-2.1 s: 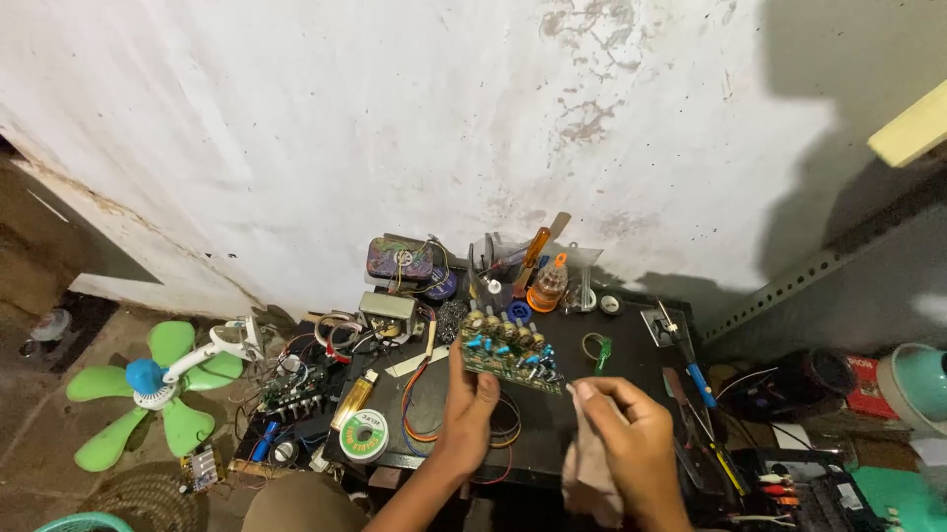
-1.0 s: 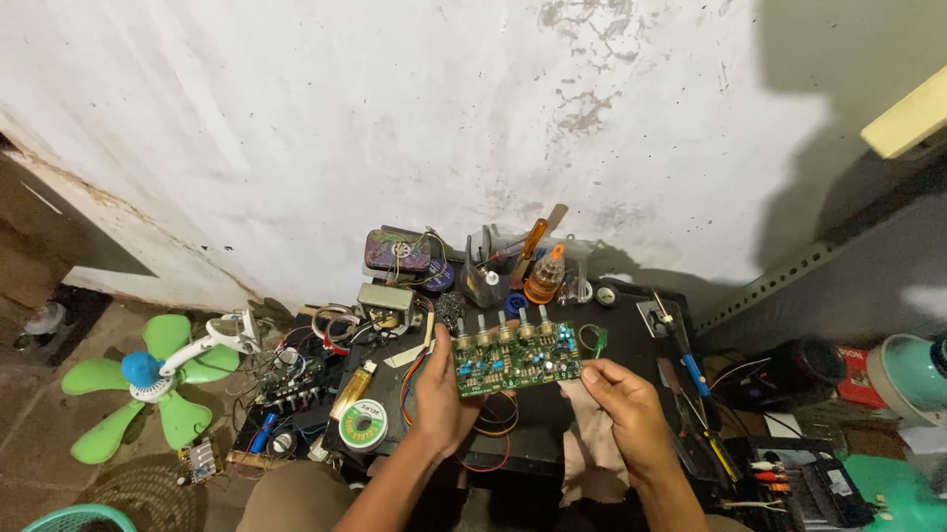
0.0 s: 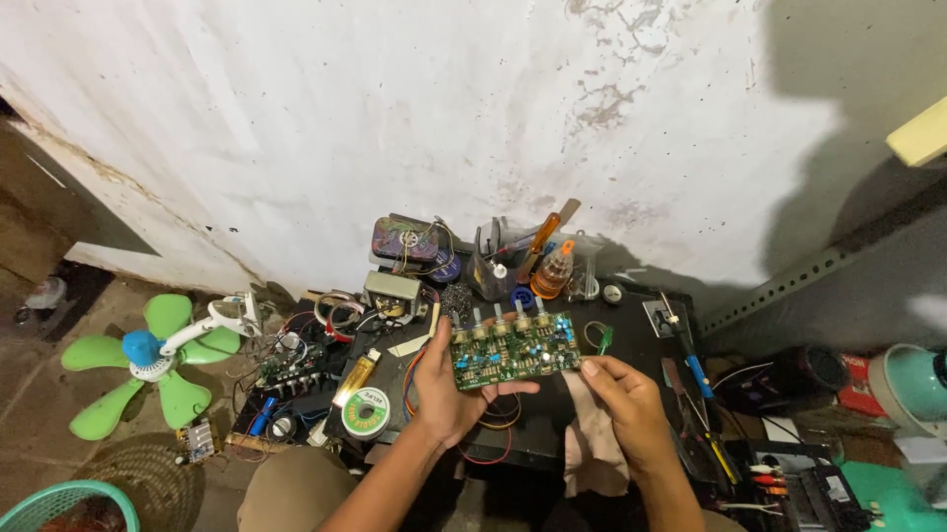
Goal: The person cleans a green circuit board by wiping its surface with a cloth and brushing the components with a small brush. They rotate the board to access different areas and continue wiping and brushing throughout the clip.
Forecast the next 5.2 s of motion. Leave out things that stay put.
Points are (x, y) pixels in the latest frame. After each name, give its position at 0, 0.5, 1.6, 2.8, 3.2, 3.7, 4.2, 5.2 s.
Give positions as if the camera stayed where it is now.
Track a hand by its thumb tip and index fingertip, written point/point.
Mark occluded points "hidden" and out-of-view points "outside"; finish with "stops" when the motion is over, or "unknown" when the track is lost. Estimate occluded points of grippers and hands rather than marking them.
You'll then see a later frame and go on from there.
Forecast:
green circuit board: (515, 350) (516, 352) (515, 347) (531, 362) stops
beige cloth: (593, 437) (601, 423) (594, 419) (541, 416) (529, 425) (536, 424) (540, 431) (523, 428)
left hand: (448, 315)/(511, 311) (451, 319)/(477, 303) (445, 318)/(471, 301) (474, 349)/(482, 337) (478, 343)/(525, 329) (479, 347)/(502, 333) (468, 335)/(501, 331) (480, 363)/(494, 339)
right hand: (585, 367)/(573, 367) (604, 362)/(590, 359) (608, 361)/(599, 348) (519, 394)/(519, 379) (516, 402)/(511, 382) (521, 399)/(516, 385) (519, 407)/(514, 394) (507, 409)/(506, 386)

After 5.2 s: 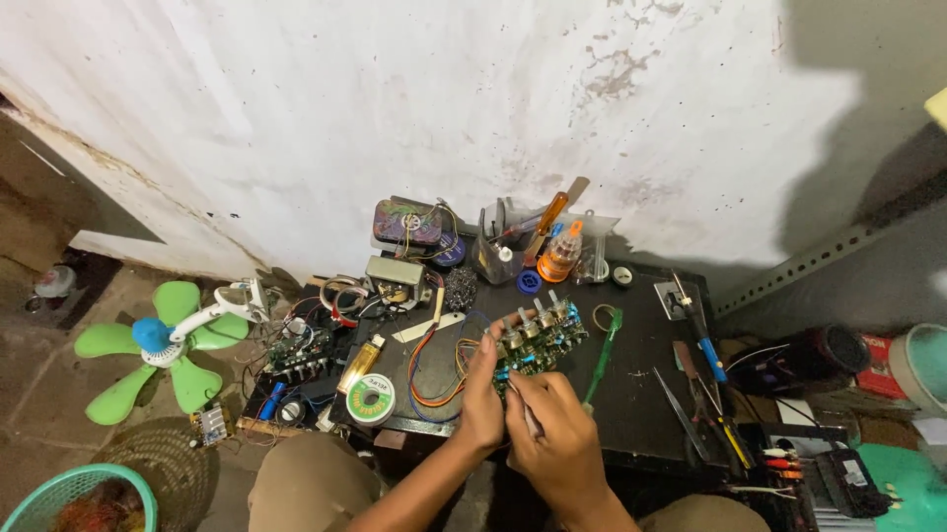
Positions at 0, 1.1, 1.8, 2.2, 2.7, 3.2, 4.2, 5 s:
green circuit board: (537, 344) (543, 351) (541, 353) (562, 353) (599, 329) (582, 328) stops
beige cloth: (528, 417) (540, 432) (597, 419) (610, 414) (630, 405) (617, 408) stops
left hand: (484, 350)/(499, 324) (479, 332)/(530, 318) (460, 327)/(530, 318) (482, 346)/(546, 317) (533, 357)/(517, 314) (522, 346)/(502, 315) stops
right hand: (511, 397)/(510, 374) (523, 394)/(515, 376) (614, 353)/(599, 343) (644, 348)/(619, 354) (677, 353)/(657, 342) (656, 353)/(638, 343) (654, 349)/(635, 338) (649, 349)/(629, 338)

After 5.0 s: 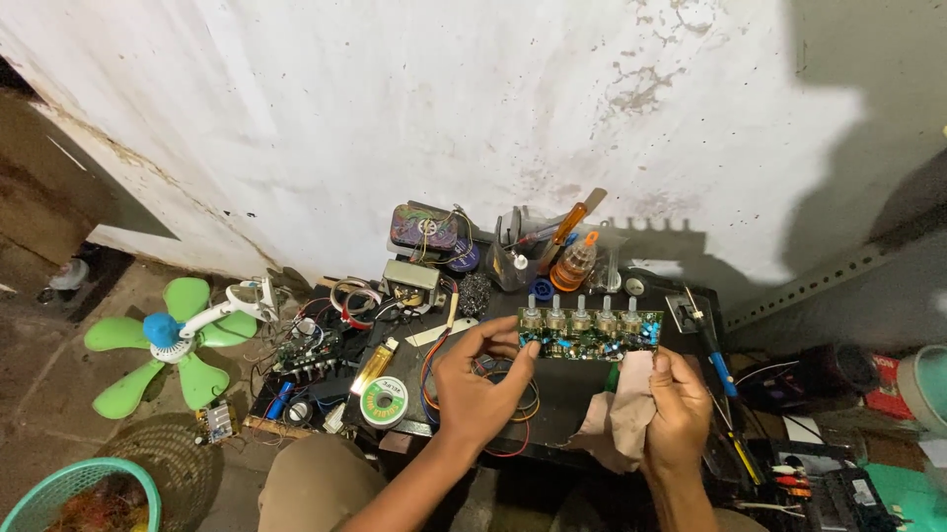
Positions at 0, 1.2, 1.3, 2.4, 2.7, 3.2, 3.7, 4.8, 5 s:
green circuit board: (589, 334) (576, 334) (576, 335) (545, 333) (518, 326) (500, 341) (537, 386) stops
beige cloth: (621, 415) (612, 415) (612, 415) (577, 444) (555, 450) (602, 473) (615, 430) (606, 430) (610, 437)
left hand: (531, 351)/(515, 319) (521, 340)/(509, 321) (521, 340)/(508, 320) (566, 374)/(563, 349) (539, 352)/(529, 323) (484, 343)/(480, 314) (517, 376)/(537, 357) (524, 381)/(530, 366) (519, 393)/(528, 378)
right hand: (660, 360)/(640, 348) (646, 358)/(625, 353) (646, 359)/(626, 353) (608, 376)/(592, 366) (576, 386)/(560, 378) (578, 422)/(557, 428) (608, 371)/(600, 364) (597, 375)/(579, 363) (604, 372)/(580, 361)

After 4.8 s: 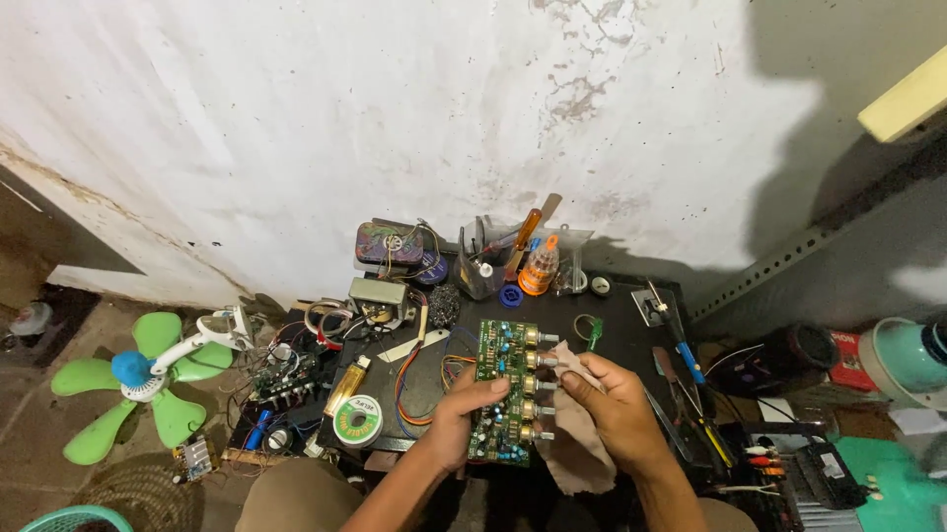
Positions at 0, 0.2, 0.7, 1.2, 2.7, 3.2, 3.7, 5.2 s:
green circuit board: (505, 393) (506, 393) (509, 390) (523, 396) (524, 416) (514, 419) (503, 419) (487, 399)
beige cloth: (576, 429) (581, 435) (593, 416) (589, 402) (580, 399) (576, 404) (567, 399) (548, 394)
metal tweezers: (661, 415) (661, 415) (661, 415) (661, 415) (661, 415) (661, 415) (661, 415) (583, 358)
left hand: (496, 388)/(504, 372) (493, 400)/(501, 384) (522, 391)/(519, 361) (549, 411)/(554, 387) (541, 383)/(536, 365) (530, 378)/(527, 372) (514, 383)/(484, 391) (495, 364)/(490, 373)
right hand: (563, 375)/(546, 365) (570, 372)/(548, 363) (593, 364)/(579, 356) (570, 379)/(570, 374) (561, 389)/(556, 378) (549, 396)/(549, 381) (564, 393)/(557, 364) (591, 365)/(577, 360)

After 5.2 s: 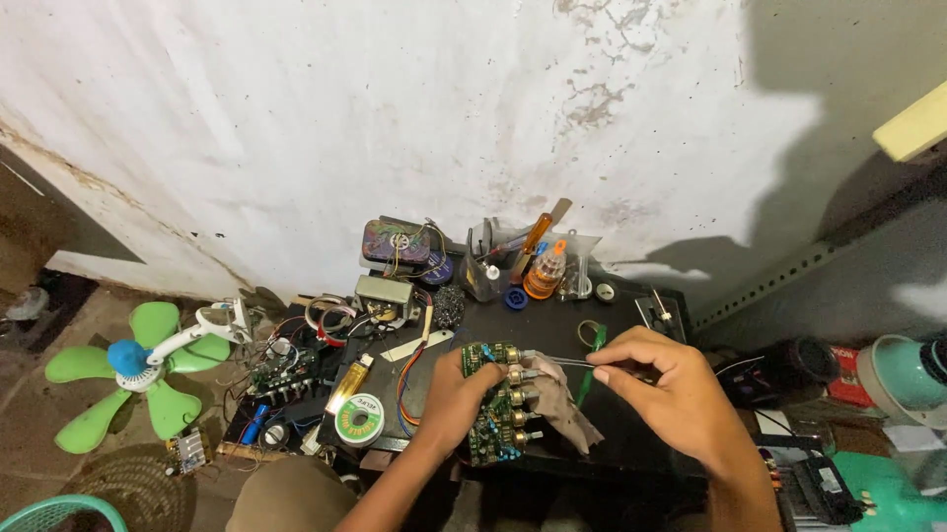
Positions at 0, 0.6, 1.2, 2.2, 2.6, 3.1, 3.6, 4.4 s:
beige cloth: (555, 399) (557, 397) (555, 396) (540, 382) (542, 382) (539, 381) stops
metal tweezers: (592, 364) (586, 349) (589, 351) (559, 354) (563, 359) (563, 359) (561, 367) (558, 367)
left hand: (502, 367)/(497, 376) (506, 366)/(504, 371) (505, 365)/(503, 371) (487, 360)/(477, 347) (478, 365)/(491, 363) (466, 368)/(489, 359) (461, 353)/(478, 339) (456, 349)/(467, 335)
right hand: (600, 371)/(586, 365) (599, 358)/(604, 349) (598, 350)/(594, 343) (563, 359)/(561, 351) (570, 364)/(568, 358) (566, 367)/(561, 355) (560, 374)/(556, 367) (555, 377)/(549, 368)

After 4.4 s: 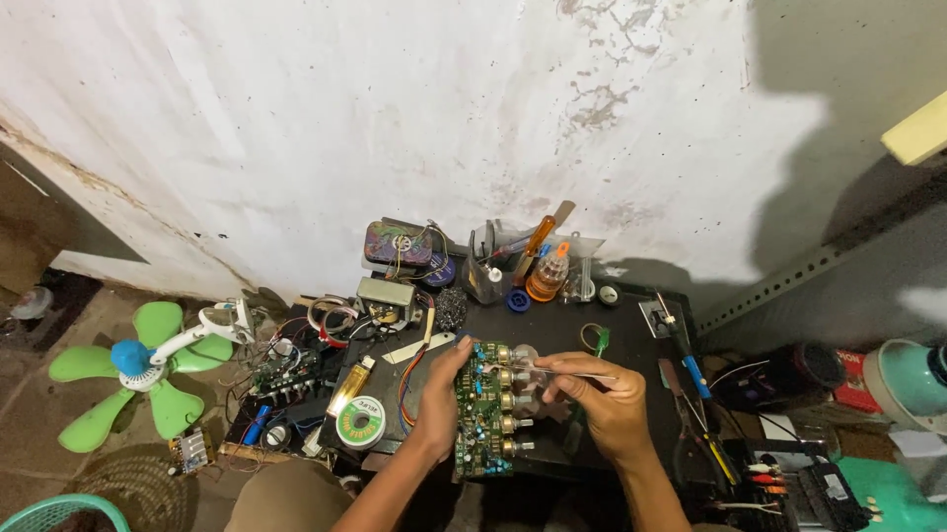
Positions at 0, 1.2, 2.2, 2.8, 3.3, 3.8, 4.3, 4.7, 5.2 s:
metal tweezers: (561, 371) (549, 364) (580, 367) (562, 363) (601, 359) (567, 371) (573, 374) (585, 380) (582, 376)
left hand: (459, 352)/(469, 337) (463, 350)/(469, 335) (489, 362)/(469, 378) (487, 366)/(463, 379) (488, 365)/(462, 380) (493, 373)/(468, 382) (487, 379)/(458, 387) (495, 385)/(465, 388) (499, 389)/(465, 390)
right hand: (558, 381)/(552, 371) (555, 368)/(549, 361) (580, 376)/(575, 367) (565, 372)/(558, 362) (603, 369)/(597, 357) (565, 384)/(564, 375) (575, 386)/(562, 370) (603, 391)/(586, 378) (617, 380)/(590, 375)

